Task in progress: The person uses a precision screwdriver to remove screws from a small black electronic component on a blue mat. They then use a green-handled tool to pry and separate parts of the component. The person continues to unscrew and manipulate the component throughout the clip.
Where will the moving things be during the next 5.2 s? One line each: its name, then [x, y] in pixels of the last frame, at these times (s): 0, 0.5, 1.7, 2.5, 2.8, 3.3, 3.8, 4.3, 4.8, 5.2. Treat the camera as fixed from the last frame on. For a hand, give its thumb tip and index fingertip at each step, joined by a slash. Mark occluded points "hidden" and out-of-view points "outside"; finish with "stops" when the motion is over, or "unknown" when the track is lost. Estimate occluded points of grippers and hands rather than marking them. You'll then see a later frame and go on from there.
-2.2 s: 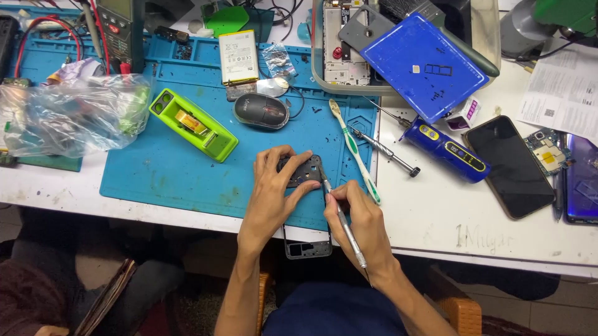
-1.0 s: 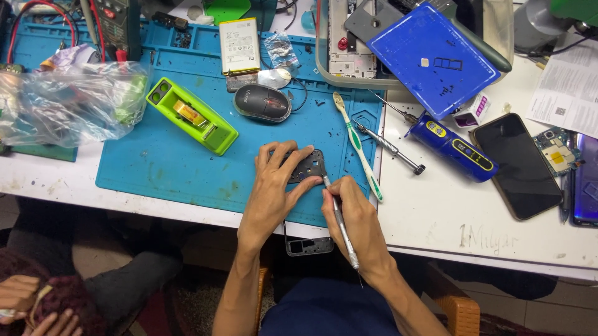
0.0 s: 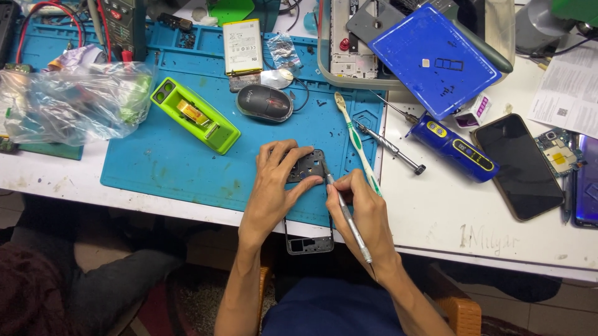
silver precision knife: [349, 217] [344, 220] [345, 219] [346, 216] [338, 218] [343, 219] [341, 217] [342, 219] [346, 215] [333, 215]
right hand: [330, 187]/[335, 191] [328, 186]/[329, 193] [329, 183]/[332, 191] [327, 181]/[333, 188] [324, 182]/[328, 190] [327, 181]/[333, 188] [324, 180]/[330, 188] [324, 180]/[330, 188] [328, 178]/[332, 186] [321, 177]/[324, 183]

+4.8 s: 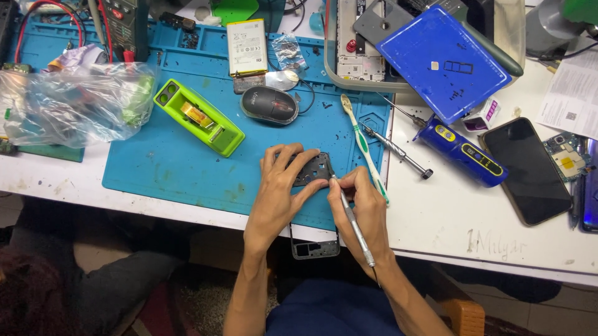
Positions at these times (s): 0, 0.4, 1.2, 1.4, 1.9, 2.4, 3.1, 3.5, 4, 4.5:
silver precision knife: [352, 219] [340, 219] [364, 213] [360, 218] [362, 215] [360, 215] [361, 215] [372, 205] [365, 216] [364, 216]
green and white toothbrush: [364, 148] [364, 148] [364, 148] [364, 148] [364, 144] [362, 145] [362, 141] [359, 138] stops
right hand: [334, 182]/[338, 190] [327, 181]/[330, 187] [338, 178]/[343, 184] [334, 181]/[339, 187] [332, 182]/[339, 187] [331, 181]/[336, 186] [332, 181]/[339, 188] [336, 174]/[344, 177] [335, 183]/[342, 183] [335, 180]/[340, 184]

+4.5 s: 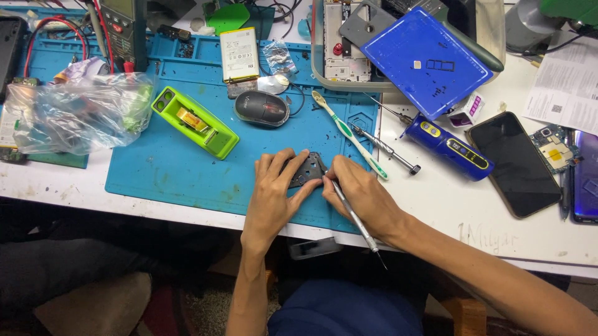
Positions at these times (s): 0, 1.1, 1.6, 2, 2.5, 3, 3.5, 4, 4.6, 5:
black phone midframe: [308, 205] [310, 206] [309, 205] [309, 204] [309, 205] [310, 205] [309, 202] [309, 204] [316, 196] [326, 194]
silver precision knife: [352, 213] [366, 204] [359, 212] [357, 200] [364, 205] [366, 197] [364, 186] [367, 196] [374, 183] [375, 179]
left hand: [320, 181]/[309, 156] [317, 183]/[307, 155] [316, 182]/[309, 155] [317, 182]/[308, 155] [317, 182]/[308, 155] [318, 181]/[307, 155] [318, 179]/[306, 151] [316, 179]/[302, 151] [321, 170]/[303, 146] [325, 168]/[312, 142]
right hand: [323, 178]/[329, 182] [328, 174]/[335, 174] [325, 177]/[330, 179] [322, 168]/[329, 172] [327, 175]/[331, 178] [326, 170]/[334, 169] [327, 170]/[332, 162] [328, 179]/[332, 170] [342, 159]/[342, 155] [339, 158]/[343, 153]

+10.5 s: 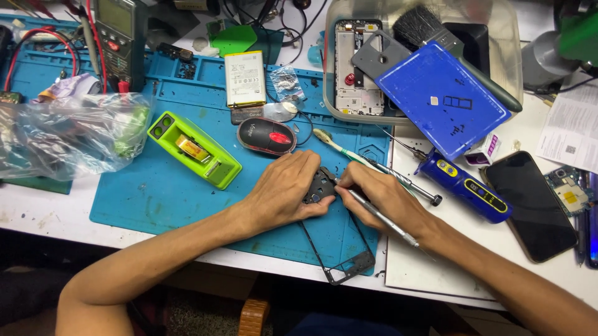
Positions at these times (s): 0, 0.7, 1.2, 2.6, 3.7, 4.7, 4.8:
black phone midframe: [334, 227] [332, 226] [333, 226] [333, 227] [322, 232] [343, 232] [344, 232]
silver precision knife: [379, 215] [389, 214] [386, 215] [382, 212] [422, 231] [429, 162] [433, 164]
green and white toothbrush: [363, 163] [363, 163] [363, 163] [363, 163] [354, 180] stops
left hand: [330, 199]/[316, 175] [330, 199]/[316, 174] [331, 197]/[317, 175] [329, 198]/[316, 177] [330, 202]/[320, 176] [308, 223]/[332, 174] [308, 225]/[331, 175]
right hand: [341, 190]/[344, 190] [345, 187]/[348, 187] [344, 188]/[347, 189] [337, 185]/[343, 183] [419, 232]/[380, 229] [439, 129]/[438, 172] [446, 128]/[443, 173]

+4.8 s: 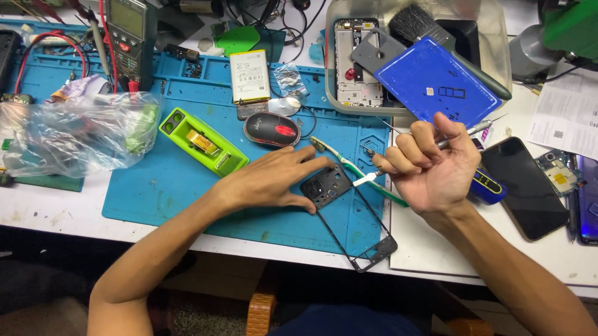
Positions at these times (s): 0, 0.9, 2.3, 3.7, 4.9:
black phone midframe: [349, 217] [366, 172] [367, 180] stops
silver precision knife: [430, 149] [441, 162] [431, 171] [426, 186] [410, 183]
green and white toothbrush: [359, 172] [362, 153] [359, 159] stops
left hand: [313, 213]/[333, 165] [353, 208]/[315, 163] [303, 144]/[313, 117] [296, 140]/[308, 142] [334, 176]/[314, 169]
right hand: [440, 115]/[439, 158] [453, 125]/[424, 172] [455, 133]/[421, 182] [435, 151]/[411, 196] [425, 148]/[403, 192]

